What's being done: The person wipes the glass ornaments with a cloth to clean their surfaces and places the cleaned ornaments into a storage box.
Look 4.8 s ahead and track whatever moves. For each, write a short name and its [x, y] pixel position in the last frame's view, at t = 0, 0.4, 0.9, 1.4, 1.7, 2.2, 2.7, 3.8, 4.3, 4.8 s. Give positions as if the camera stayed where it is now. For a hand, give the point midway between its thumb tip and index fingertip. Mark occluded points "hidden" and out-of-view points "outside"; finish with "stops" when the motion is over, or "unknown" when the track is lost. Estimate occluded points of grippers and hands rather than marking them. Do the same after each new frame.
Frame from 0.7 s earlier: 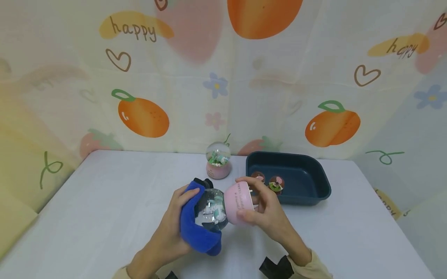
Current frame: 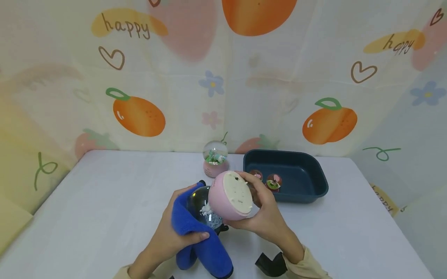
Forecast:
blue cleaning cloth: [197, 234] [201, 237] [202, 235] [195, 223] [193, 221] [197, 229] [193, 231] [188, 225] [190, 228] [185, 225]
left hand: [199, 206] [205, 212] [209, 212] [192, 197] [187, 197] [197, 202] [193, 199] [185, 196] [192, 201] [184, 197]
right hand: [227, 195] [222, 200] [218, 203] [224, 199] [223, 201] [219, 202] [215, 206] [219, 205] stops

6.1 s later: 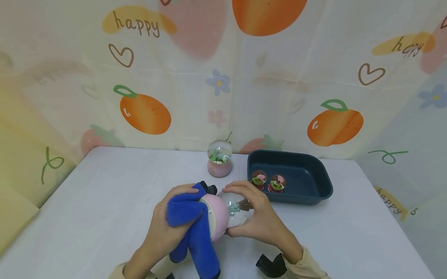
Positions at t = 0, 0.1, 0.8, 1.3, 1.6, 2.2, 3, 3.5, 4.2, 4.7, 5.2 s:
left hand: [196, 202] [193, 201] [185, 192] [196, 195] [205, 205] [196, 196] [200, 200] [197, 201] [200, 200] [206, 211] [202, 208]

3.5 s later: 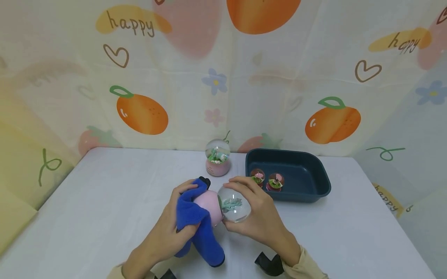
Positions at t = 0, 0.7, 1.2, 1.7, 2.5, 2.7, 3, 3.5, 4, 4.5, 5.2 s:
blue cleaning cloth: [198, 224] [198, 223] [196, 222] [193, 226] [194, 229] [192, 227] [185, 234] [187, 232] [183, 235] [188, 228] [189, 228]
snow globe with pink base: [221, 206] [219, 207] [219, 209] [219, 212] [217, 213] [216, 215] [215, 216] [216, 217] [219, 216] [222, 208] [224, 203]
left hand: [195, 201] [198, 200] [204, 211] [199, 208] [199, 203] [194, 200] [196, 207] [193, 202] [194, 203] [190, 198] [190, 192]
right hand: [219, 203] [217, 205] [217, 206] [215, 209] [213, 212] [212, 214] [214, 214] [214, 217] [220, 212] [225, 206] [224, 203]

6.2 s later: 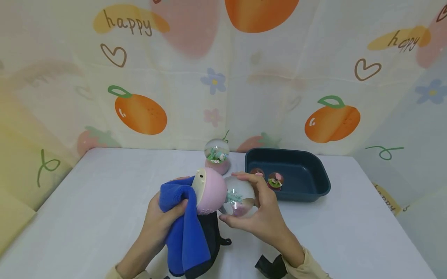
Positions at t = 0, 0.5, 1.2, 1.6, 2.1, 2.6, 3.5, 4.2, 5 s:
blue cleaning cloth: [185, 226] [197, 219] [199, 219] [200, 223] [200, 223] [204, 233] [205, 238] stops
snow globe with pink base: [224, 195] [224, 190] [220, 195] [219, 200] [236, 186] [290, 162] [308, 168] [301, 176] [301, 176]
left hand: [185, 189] [189, 196] [189, 196] [190, 196] [192, 196] [206, 207] [210, 215] [210, 217] [205, 217]
right hand: [225, 195] [228, 191] [221, 196] [218, 202] [238, 187] [289, 161] [307, 162] [298, 170] [295, 168]

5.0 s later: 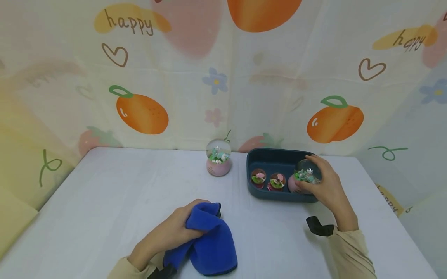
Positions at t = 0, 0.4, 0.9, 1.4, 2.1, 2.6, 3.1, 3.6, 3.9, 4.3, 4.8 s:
blue cleaning cloth: [207, 239] [207, 238] [205, 238] [205, 238] [204, 239] [204, 239] [203, 239] [203, 238] [203, 237] [201, 236] [188, 224]
snow globe with pink base: [219, 157] [219, 157] [219, 157] [219, 157] [219, 157] [219, 158] [217, 163] [216, 166] [216, 170] [217, 178] [228, 188]
left hand: [207, 217] [207, 215] [206, 215] [205, 214] [203, 218] [202, 218] [202, 217] [202, 216] [201, 216] [199, 215] [183, 203]
right hand: [297, 169] [294, 166] [252, 166] [229, 162] [219, 153] [216, 151] [214, 164] [212, 172] [212, 173] [212, 180] [221, 190]

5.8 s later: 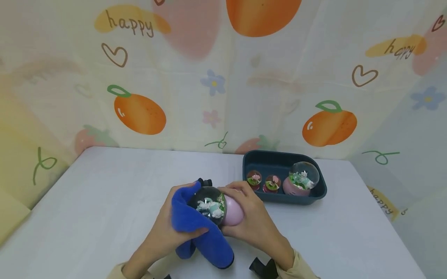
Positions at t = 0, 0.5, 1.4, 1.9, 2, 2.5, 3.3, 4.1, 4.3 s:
snow globe with pink base: [217, 208] [224, 203] [223, 205] [225, 202] [224, 206] [224, 211] [224, 206] [225, 203] [224, 208]
left hand: [197, 202] [188, 196] [193, 202] [194, 201] [197, 203] [197, 204] [198, 205] [196, 202] [198, 206]
right hand: [215, 207] [220, 203] [221, 206] [223, 204] [222, 206] [222, 211] [224, 205] stops

